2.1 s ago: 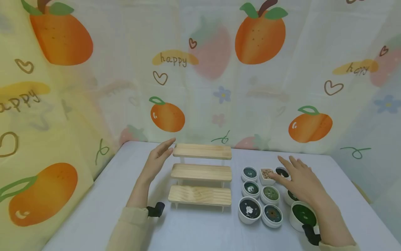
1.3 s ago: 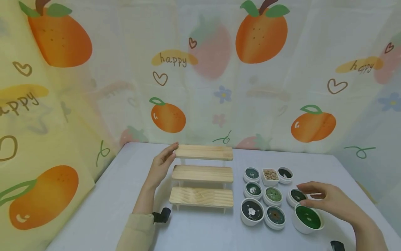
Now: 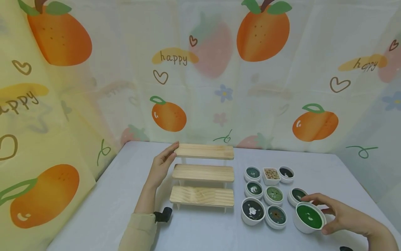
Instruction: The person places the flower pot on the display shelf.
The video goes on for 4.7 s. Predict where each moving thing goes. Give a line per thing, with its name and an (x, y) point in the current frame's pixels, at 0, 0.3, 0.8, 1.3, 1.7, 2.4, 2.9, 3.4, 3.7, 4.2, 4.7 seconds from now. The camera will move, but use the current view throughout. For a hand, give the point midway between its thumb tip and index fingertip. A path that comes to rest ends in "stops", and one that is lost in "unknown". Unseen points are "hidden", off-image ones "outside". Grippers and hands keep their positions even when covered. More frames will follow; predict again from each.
white pot with bright green top: (309, 218) (309, 217) (309, 216) (308, 207) (302, 193) (270, 168) (245, 155) (228, 149) (218, 146) (200, 141) (190, 140)
right hand: (305, 211) (304, 212) (305, 210) (305, 201) (297, 187) (265, 162) (241, 151) (225, 145) (215, 142) (197, 137) (186, 136)

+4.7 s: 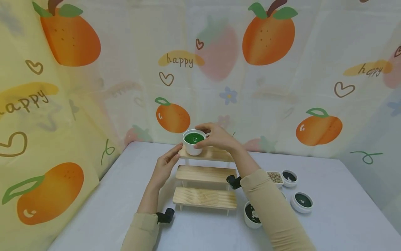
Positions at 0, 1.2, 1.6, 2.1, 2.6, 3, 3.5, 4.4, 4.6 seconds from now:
right hand: (191, 137) (192, 133) (205, 130) (235, 143) (253, 164) (265, 177) (273, 195) (276, 209) (276, 211)

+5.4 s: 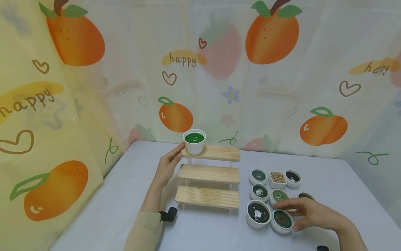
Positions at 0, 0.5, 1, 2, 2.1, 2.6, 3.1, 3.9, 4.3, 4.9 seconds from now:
small round white pot with teal top and orange dot: (282, 221) (282, 222) (282, 222) (282, 222) (282, 222) (285, 216) (282, 200) (264, 168) (251, 154) (231, 145)
right hand: (279, 215) (278, 217) (278, 217) (278, 219) (278, 219) (279, 212) (278, 197) (259, 166) (246, 153) (227, 144)

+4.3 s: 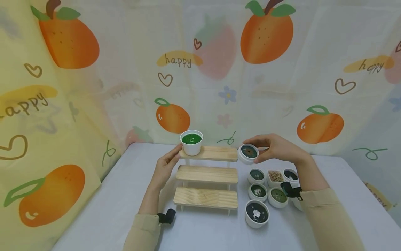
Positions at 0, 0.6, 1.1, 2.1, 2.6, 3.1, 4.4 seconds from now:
small round white pot with teal top and orange dot: (248, 153) (228, 145) (217, 144) (211, 146) stops
right hand: (243, 153) (224, 144) (214, 143) (208, 144) (208, 144) (210, 143) (244, 160)

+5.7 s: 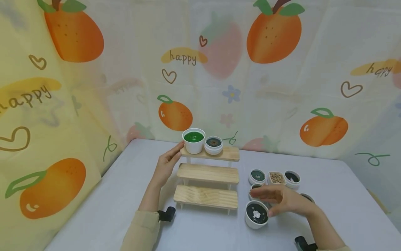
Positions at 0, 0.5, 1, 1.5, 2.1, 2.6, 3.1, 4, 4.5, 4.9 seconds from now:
tall white pot with dark top and white patch: (256, 215) (256, 215) (257, 215) (257, 214) (257, 215) (257, 214) (257, 214) (259, 201) (259, 187) (257, 173)
right hand: (255, 201) (255, 207) stops

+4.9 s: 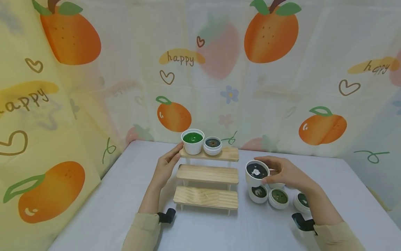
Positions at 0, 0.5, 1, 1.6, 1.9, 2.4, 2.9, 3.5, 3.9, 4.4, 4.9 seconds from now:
tall white pot with dark top and white patch: (256, 173) (256, 162) (253, 151) (246, 145) (241, 144) (235, 145) (232, 145) stops
right hand: (253, 170) (253, 158) (249, 147) (244, 141) (238, 140) (233, 140) (230, 140) (230, 140) (231, 140) (243, 142) (264, 151)

